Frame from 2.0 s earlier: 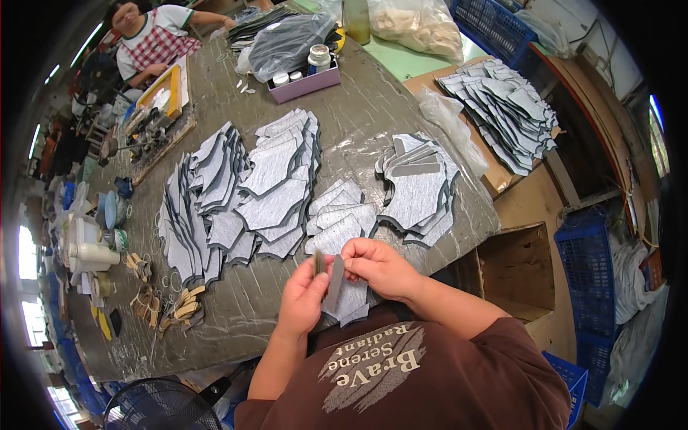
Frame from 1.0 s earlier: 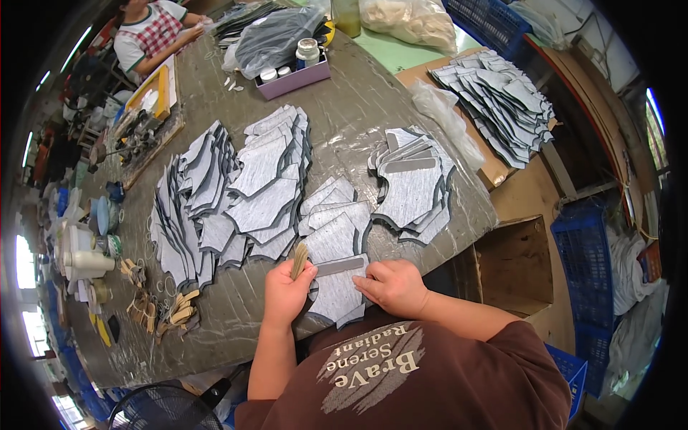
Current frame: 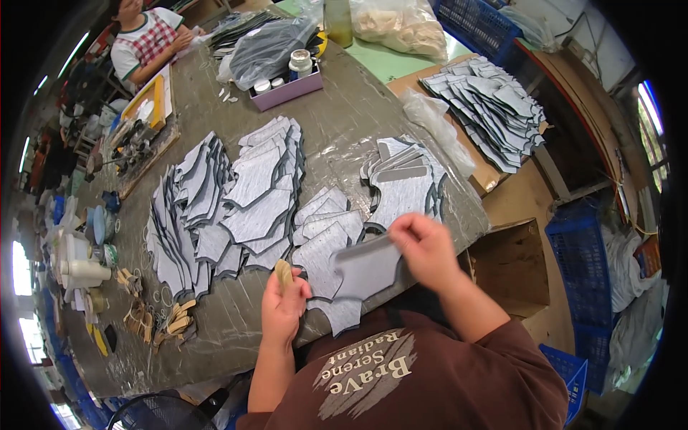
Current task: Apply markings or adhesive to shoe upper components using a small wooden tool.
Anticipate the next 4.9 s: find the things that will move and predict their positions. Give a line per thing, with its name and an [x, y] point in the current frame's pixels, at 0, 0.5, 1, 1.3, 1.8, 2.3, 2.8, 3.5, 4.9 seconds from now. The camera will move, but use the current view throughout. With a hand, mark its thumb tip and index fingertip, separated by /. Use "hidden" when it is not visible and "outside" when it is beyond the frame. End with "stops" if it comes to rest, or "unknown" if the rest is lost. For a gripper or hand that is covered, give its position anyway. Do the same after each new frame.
bundle of tan-backed adhesive strips: [284, 275] [322, 275] [321, 278] [315, 294] [251, 270] [281, 270] [284, 273] [283, 282] [300, 288]
grey fabric shoe upper piece: [367, 269] [402, 212] [402, 212] [402, 212] [402, 212] [402, 212] [402, 212] [402, 212] hidden
grey fabric shoe upper piece: [320, 258] [320, 258] [320, 258] [320, 258] [322, 265] [324, 291] [324, 291] [329, 294] [402, 204]
dark grey adhesive strip: [362, 249] [399, 184] [399, 184] [399, 184] [399, 184] [399, 184] [399, 184] [399, 184] hidden
dark grey adhesive strip: hidden hidden hidden hidden [287, 255] [317, 271] [317, 272] [323, 278] [395, 182]
left hand: [295, 282]/[299, 272] [324, 287]/[320, 265] [318, 289]/[323, 271] [320, 293]/[318, 282] [272, 274]/[267, 271] [295, 280]/[292, 278] [297, 283]/[294, 281] [298, 288]/[297, 288] [324, 299]/[323, 295]
right hand: [390, 236]/[390, 234] [337, 280]/[337, 275] [331, 281]/[331, 283] [332, 290]/[333, 292] [341, 275]/[341, 257] [342, 295]/[338, 281] [345, 293]/[341, 281] [350, 274]/[350, 264] [328, 298]/[328, 301]

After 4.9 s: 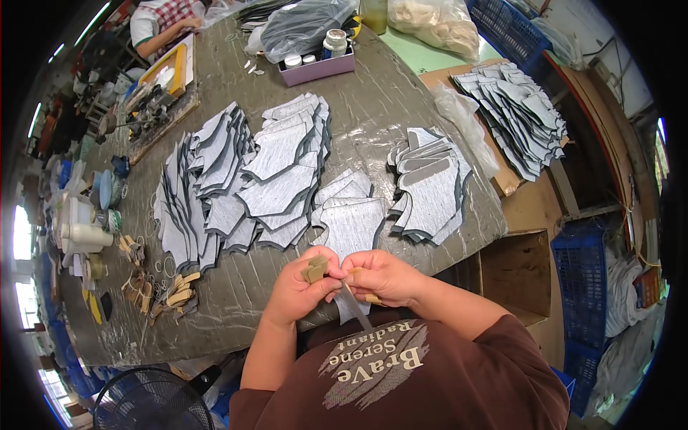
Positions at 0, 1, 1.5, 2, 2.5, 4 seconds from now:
bundle of tan-backed adhesive strips: [315, 270] [295, 260] [255, 265] [289, 244] [293, 243] [295, 253]
grey fabric shoe upper piece: [350, 227] [350, 227] [332, 264] [333, 264] [333, 263] [424, 237]
dark grey adhesive strip: [357, 306] [333, 272] [331, 258] [329, 246] [329, 244] hidden
left hand: [339, 283]/[339, 278] [312, 274]/[322, 269] [278, 270]/[276, 267] [306, 255]/[304, 253] [307, 254]/[305, 255] [304, 256]/[307, 257]
right hand: [343, 282]/[342, 286] [409, 245]/[408, 225] [327, 291]/[318, 252] [345, 290]/[342, 267] [344, 289]/[342, 268] [411, 211]/[419, 202]

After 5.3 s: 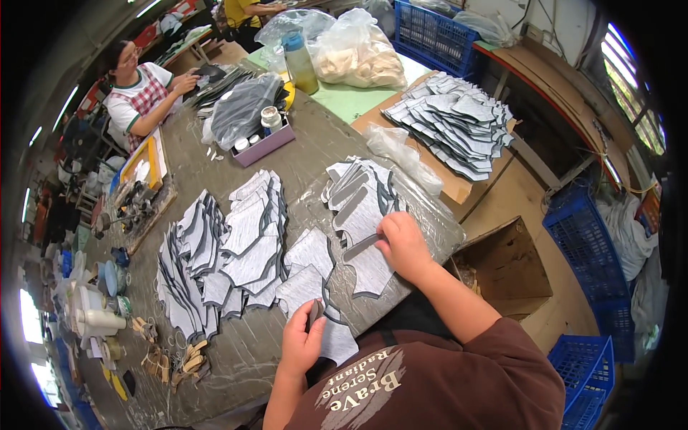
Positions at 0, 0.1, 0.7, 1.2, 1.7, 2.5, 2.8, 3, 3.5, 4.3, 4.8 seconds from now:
bundle of tan-backed adhesive strips: [314, 314] [314, 314] [313, 304] [310, 307] [303, 325] [265, 287] [266, 286] [274, 288] [250, 303] [293, 316] [285, 313]
grey fabric shoe upper piece: [300, 290] [300, 290] [300, 290] [300, 290] [300, 290] [305, 302] [305, 303] [305, 303] [306, 305] [367, 256] [373, 250]
grey fabric shoe upper piece: [339, 342] [339, 342] [339, 342] [339, 342] [339, 342] [339, 342] [339, 342] [339, 342] [339, 342] [339, 342] [315, 314]
dark grey adhesive strip: hidden hidden hidden hidden [332, 324] [299, 280] [300, 280] [301, 279] [298, 289] [363, 232] [362, 233]
left hand: [319, 320]/[316, 301] [320, 320]/[316, 302] [315, 312]/[312, 292] [315, 317]/[311, 300] [314, 321]/[309, 315] [279, 291]/[280, 293] [280, 290]/[281, 292] [282, 290]/[280, 293] [272, 299]/[266, 296] [305, 318]/[298, 314] [288, 318]/[285, 305]
right hand: [379, 245]/[380, 232] [378, 247]/[380, 236] [322, 299]/[318, 294] [318, 308]/[319, 310] [319, 307]/[321, 309] [330, 302]/[321, 289] [331, 302]/[322, 289] [332, 303]/[323, 289] [322, 281]/[320, 269] [375, 226]/[375, 219] [333, 311]/[333, 308]

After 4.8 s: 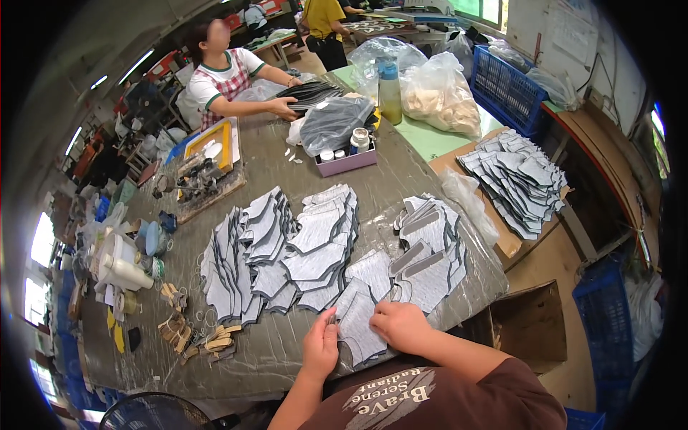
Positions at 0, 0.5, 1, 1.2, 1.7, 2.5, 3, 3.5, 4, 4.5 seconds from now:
bundle of tan-backed adhesive strips: [331, 320] [360, 318] [366, 324] [364, 322] [358, 336] [302, 323] [321, 326] [328, 325] [342, 324] [347, 319]
grey fabric shoe upper piece: [360, 328] [373, 345] [373, 345] [373, 345] [373, 345] [358, 335] stops
dark grey adhesive strip: hidden hidden hidden hidden [372, 333] [340, 315] [356, 322] stops
left hand: [334, 325]/[334, 313] [358, 328]/[360, 309] [363, 334]/[368, 316] [362, 331]/[368, 314] [366, 336]/[365, 327] [322, 326]/[320, 327] [335, 332]/[334, 332] stops
right hand: [376, 330]/[377, 326] [370, 322]/[369, 320] [372, 329]/[372, 328] [369, 327]/[371, 327] [369, 326]/[370, 332] [372, 344]/[370, 328] [372, 346]/[370, 332] [373, 347]/[373, 333] [377, 347]/[361, 336] [374, 347]/[353, 336]

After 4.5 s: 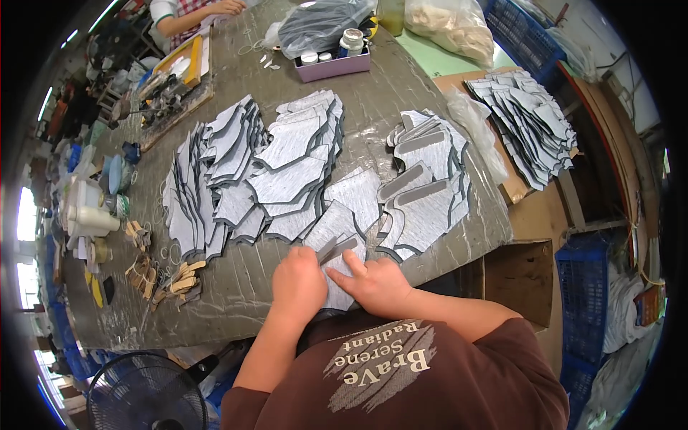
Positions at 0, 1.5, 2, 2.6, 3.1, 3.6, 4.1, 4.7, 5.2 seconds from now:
bundle of tan-backed adhesive strips: [326, 250] [312, 242] [298, 255] [298, 258] [294, 247] [328, 260] [323, 248] [331, 280] [287, 262]
grey fabric shoe upper piece: [341, 277] [336, 277] [335, 276] [334, 285] [429, 228] [434, 224] stops
grey fabric shoe upper piece: hidden hidden hidden hidden [345, 295] [345, 295] [345, 295] [345, 295] [339, 282]
dark grey adhesive strip: [340, 250] [340, 250] [337, 250] [333, 261] [427, 205] stops
dark grey adhesive strip: hidden hidden hidden hidden hidden hidden [342, 264] [359, 296] [333, 260]
left hand: [313, 266]/[308, 264] [314, 254]/[308, 256] [308, 261]/[298, 255] [312, 263]/[316, 261] [296, 254]/[305, 243] [332, 269]/[332, 248] [331, 265]/[336, 246] [342, 280]/[337, 271] [308, 270]/[305, 270]
right hand: [355, 286]/[332, 272] [348, 287]/[331, 268] [350, 286]/[333, 269] [353, 265]/[353, 251] [431, 204]/[428, 194] [343, 264]/[343, 261] [351, 253]/[350, 257] [349, 269]/[347, 276] [361, 276]/[359, 267]

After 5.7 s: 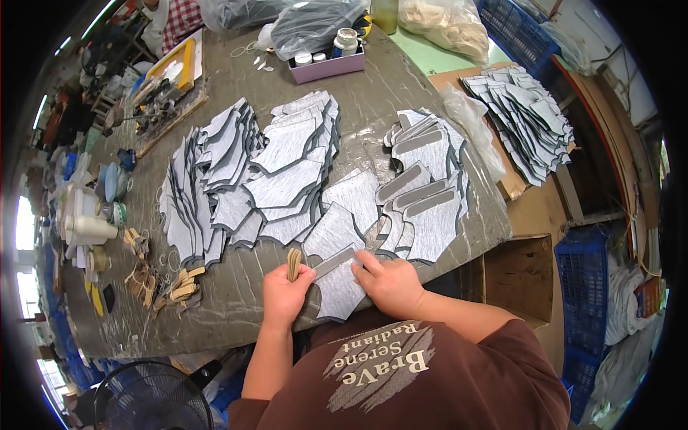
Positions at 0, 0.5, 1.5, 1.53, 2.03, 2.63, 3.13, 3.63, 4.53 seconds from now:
bundle of tan-backed adhesive strips: [294, 263] [308, 263] [307, 244] [304, 246] [328, 257] [311, 267] [293, 257] [286, 262] [304, 262]
grey fabric shoe upper piece: [340, 285] [338, 284] [433, 225] stops
grey fabric shoe upper piece: [333, 231] [333, 231] [336, 250] [335, 254] [332, 258] [332, 258] [332, 258] [337, 281] [339, 281]
dark grey adhesive strip: [333, 262] [333, 259] [430, 202] stops
dark grey adhesive strip: hidden hidden hidden hidden hidden [351, 287] [334, 268] [327, 258] [332, 257]
left hand: [311, 272]/[308, 274] [311, 271]/[305, 273] [306, 254]/[318, 243] [304, 256]/[315, 244] [327, 271]/[328, 248] [327, 270]/[326, 252] [300, 266]/[308, 263] [301, 269]/[301, 270] [311, 269]/[309, 273]
right hand: [365, 282]/[358, 270] [363, 280]/[359, 269] [346, 256]/[337, 233] [345, 260]/[336, 237] [339, 264]/[339, 261] [341, 263]/[342, 273] [362, 239]/[362, 237] [360, 276]/[356, 265] [361, 275]/[357, 264]

